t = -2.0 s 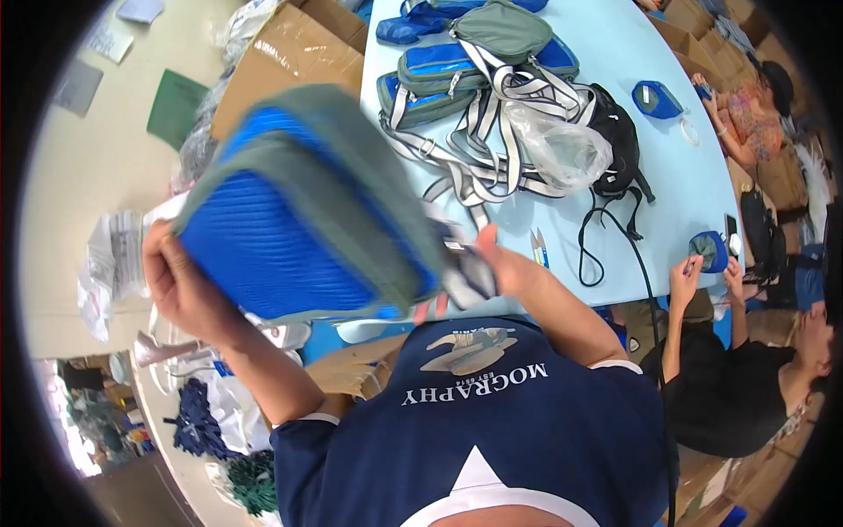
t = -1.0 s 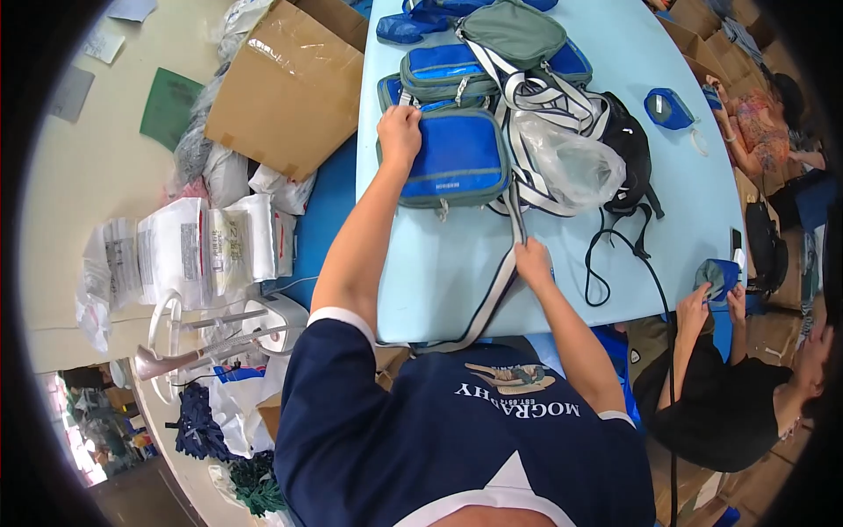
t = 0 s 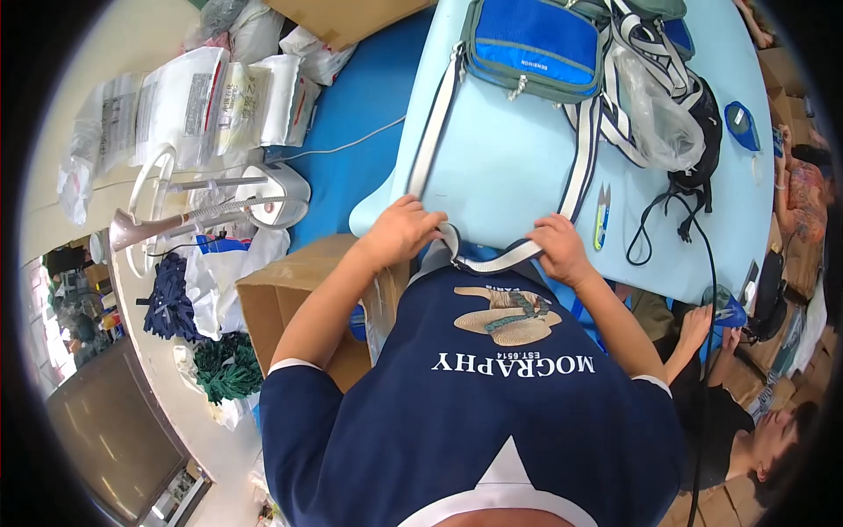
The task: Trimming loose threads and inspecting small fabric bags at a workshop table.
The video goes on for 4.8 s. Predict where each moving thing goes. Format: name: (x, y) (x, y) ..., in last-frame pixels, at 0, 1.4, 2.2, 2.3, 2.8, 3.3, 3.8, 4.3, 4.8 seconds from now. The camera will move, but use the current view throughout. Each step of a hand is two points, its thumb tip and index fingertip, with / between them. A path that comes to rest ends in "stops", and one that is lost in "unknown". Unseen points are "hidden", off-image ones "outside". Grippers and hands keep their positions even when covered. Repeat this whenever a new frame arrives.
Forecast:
yellow and blue thread snips: (602, 217) (602, 217) (602, 217) (602, 217) (602, 217) (602, 217) (601, 209) (605, 228) (536, 233)
left hand: (440, 235)/(443, 221) (420, 185)/(409, 175) (497, 238)/(506, 206) (498, 241)/(507, 205) (500, 245)/(503, 208) (495, 245)/(507, 214) (493, 235)/(502, 205) (504, 233)/(510, 213) (505, 233)/(512, 212)
right hand: (542, 250)/(531, 234) (547, 227)/(546, 215) (517, 227)/(513, 218) (516, 227)/(515, 219) (523, 222)/(523, 217) (514, 218)/(519, 214) (604, 219)/(619, 222) (597, 221)/(604, 209) (543, 249)/(548, 227)

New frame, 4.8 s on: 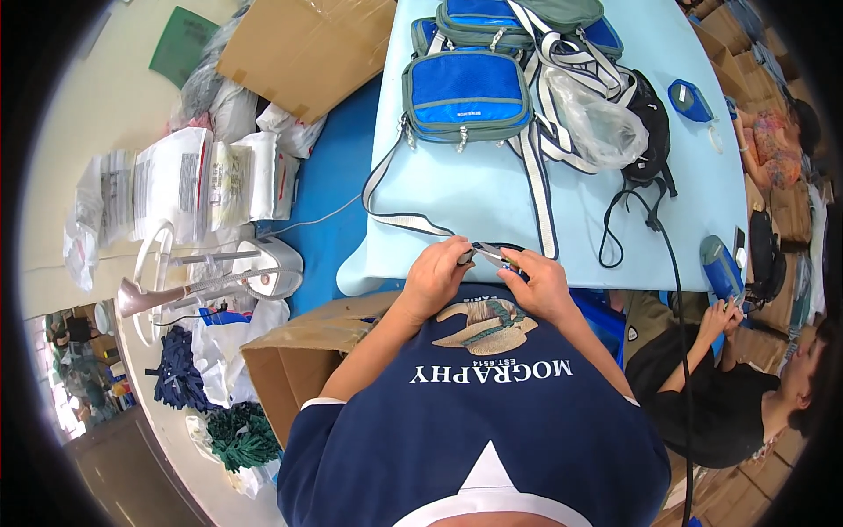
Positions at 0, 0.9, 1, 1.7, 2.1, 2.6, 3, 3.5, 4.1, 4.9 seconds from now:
blue and grey shoulder bag with striped strap: (466, 94) (471, 93) (470, 94) (465, 92) (463, 93) (460, 118) (458, 119) (458, 120) (466, 141) (474, 151)
yellow and blue thread snips: (497, 258) (564, 227) (570, 234) (570, 234) (570, 234) (570, 234) (570, 234) (568, 223) (583, 218) (464, 223)
left hand: (470, 264)/(469, 244) (466, 267)/(469, 237) (468, 267)/(468, 237) (470, 279)/(476, 248) (451, 270)/(457, 243) (414, 217)/(420, 193) (404, 199)/(412, 175) (417, 160)/(405, 146) (431, 190)/(430, 190) (449, 210)/(448, 212)
right hand: (507, 271)/(507, 250) (562, 228)/(574, 213) (520, 249)/(529, 231) (488, 262)/(495, 256) (546, 285)/(554, 281) (600, 292)/(607, 291) (602, 293)/(609, 292) (573, 235)/(582, 221) (582, 230)/(587, 220) (477, 233)/(481, 218)

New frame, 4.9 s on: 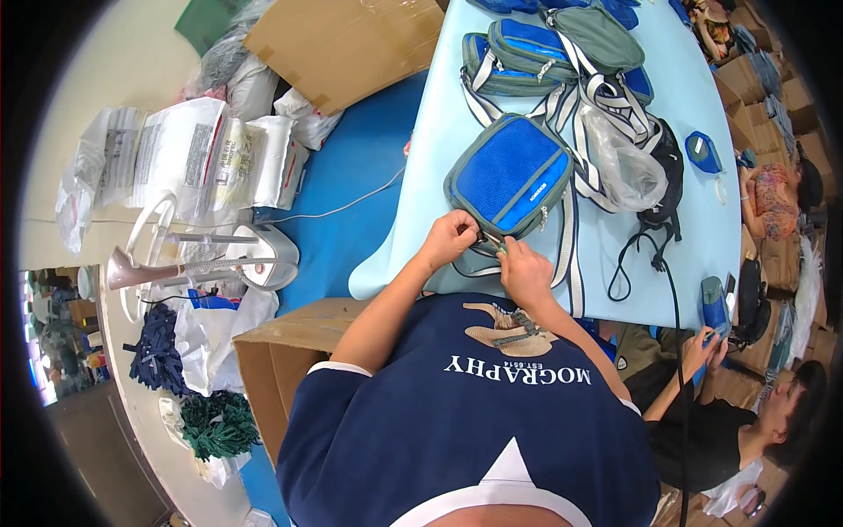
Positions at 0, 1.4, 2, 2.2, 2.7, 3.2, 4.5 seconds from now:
blue and grey shoulder bag with striped strap: (510, 175) (509, 174) (508, 173) (503, 170) (499, 172) (513, 188) (526, 198)
yellow and blue thread snips: (498, 245) (522, 255) (576, 182) (569, 191) (592, 219) (584, 210) (590, 227)
left hand: (476, 229)/(475, 230) (364, 211)/(362, 216) (482, 203)/(447, 179) (460, 199)/(436, 176) (438, 192)/(428, 162) (460, 165)/(458, 140) (556, 232)/(564, 218)
right hand: (504, 256)/(511, 242) (528, 263)/(533, 244) (560, 176)/(566, 176) (550, 188)/(556, 187) (569, 210)/(572, 208) (561, 210)/(567, 215) (563, 229)/(570, 236)

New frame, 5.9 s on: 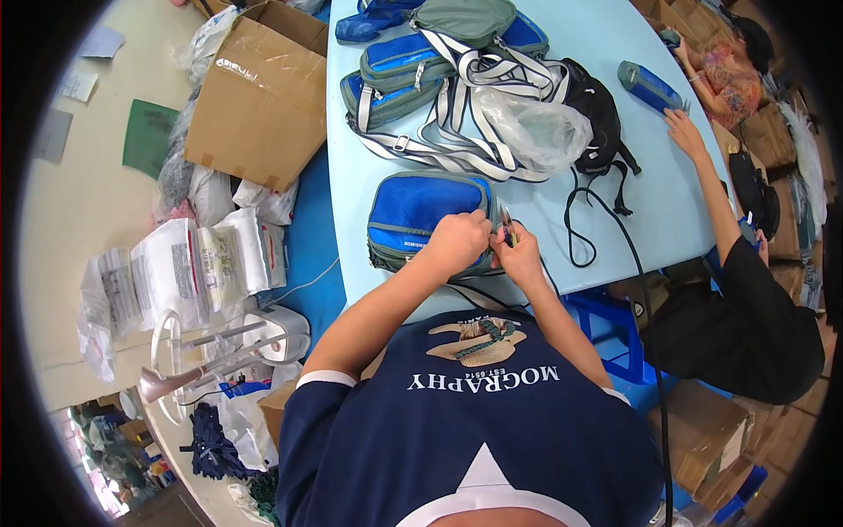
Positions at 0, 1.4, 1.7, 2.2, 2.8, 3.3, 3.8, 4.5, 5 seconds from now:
yellow and blue thread snips: (507, 227) (508, 251) (499, 246) (500, 237) (530, 235) (530, 231) (516, 240) (519, 255) (503, 252)
right hand: (493, 234)/(498, 239) (516, 262)/(524, 257) (513, 256)/(516, 254) (509, 248)/(511, 248) (533, 246)/(540, 233) (527, 240)/(532, 225) (514, 251)/(520, 234) (521, 267)/(529, 253) (509, 264)/(515, 249)

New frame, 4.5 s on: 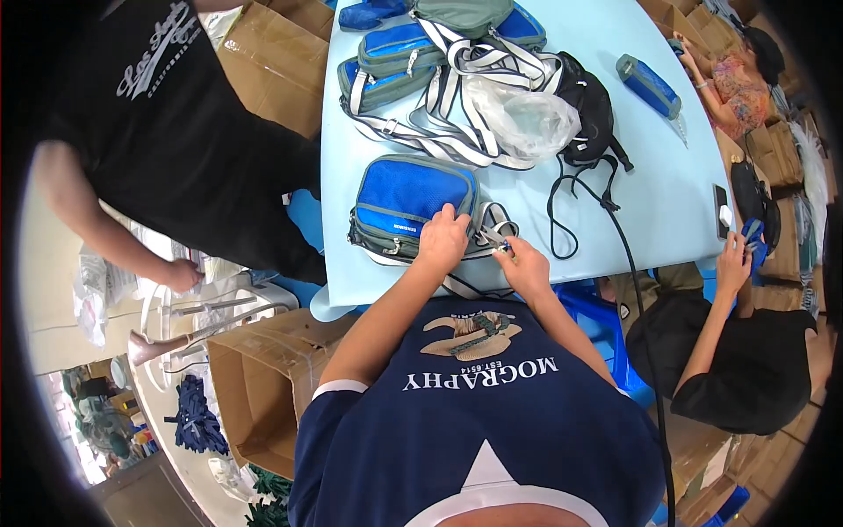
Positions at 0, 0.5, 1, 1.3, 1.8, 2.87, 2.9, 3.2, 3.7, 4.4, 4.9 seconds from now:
yellow and blue thread snips: (498, 242) (481, 238) (491, 227) (505, 216) (486, 182) (486, 211) (486, 211) (487, 208) (483, 209) (503, 203) (489, 201)
left hand: (463, 232)/(467, 223) (456, 220)/(455, 220) (458, 236)/(448, 225) (470, 232)/(466, 229) (461, 191)/(464, 189) (458, 211)/(461, 209) (458, 211)/(462, 209) (457, 211)/(460, 209) (459, 210)/(461, 208) (459, 208)/(460, 206) (468, 208)/(463, 205)
right hand: (499, 255)/(508, 241) (487, 250)/(494, 236) (488, 238)/(497, 224) (492, 219)/(502, 215) (477, 181)/(491, 188) (500, 217)/(500, 202) (500, 217)/(500, 202) (500, 215)/(499, 200) (495, 215)/(495, 203) (494, 211)/(494, 209) (480, 210)/(486, 215)

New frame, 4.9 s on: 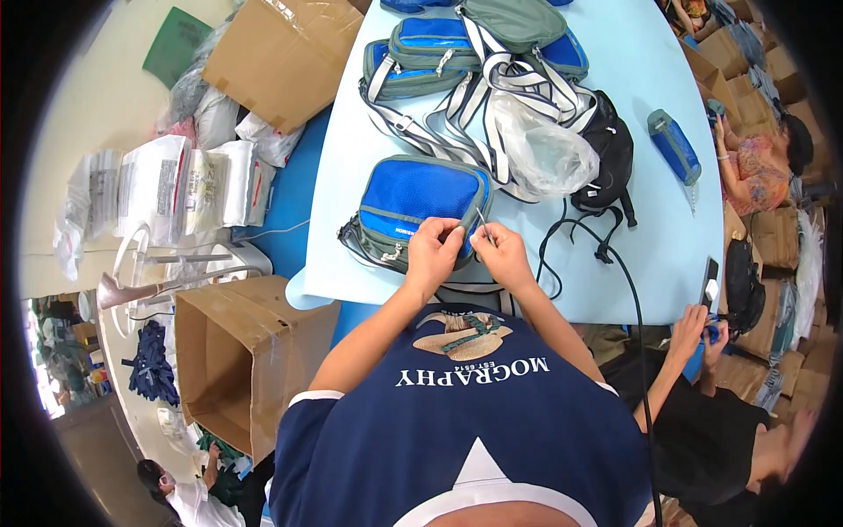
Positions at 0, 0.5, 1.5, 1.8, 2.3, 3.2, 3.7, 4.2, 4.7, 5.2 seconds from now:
blue and grey shoulder bag with striped strap: (424, 211) (422, 209) (422, 210) (422, 209) (422, 210) (424, 211) (419, 200) (406, 200) (410, 200) (413, 200)
yellow and blue thread snips: (486, 229) (507, 244) (493, 250) (485, 249) (485, 247) (494, 238) (494, 229) (492, 215) (481, 221) (476, 223)
left hand: (463, 231)/(459, 226) (462, 228)/(459, 221) (467, 237)/(468, 231) (467, 239)/(468, 232) (469, 240)/(469, 233) (476, 234)/(463, 228) (458, 212)/(458, 217) (441, 212)/(443, 212) (454, 218)/(453, 214) (456, 222)/(454, 217)
right hand: (475, 236)/(479, 242) (494, 251)/(501, 245) (497, 262)/(507, 256) (491, 259)/(500, 257) (493, 259)/(500, 259) (480, 245)/(486, 249) (476, 233)/(478, 231) (471, 224)/(469, 223) (491, 238)/(500, 215) (491, 240)/(497, 217)

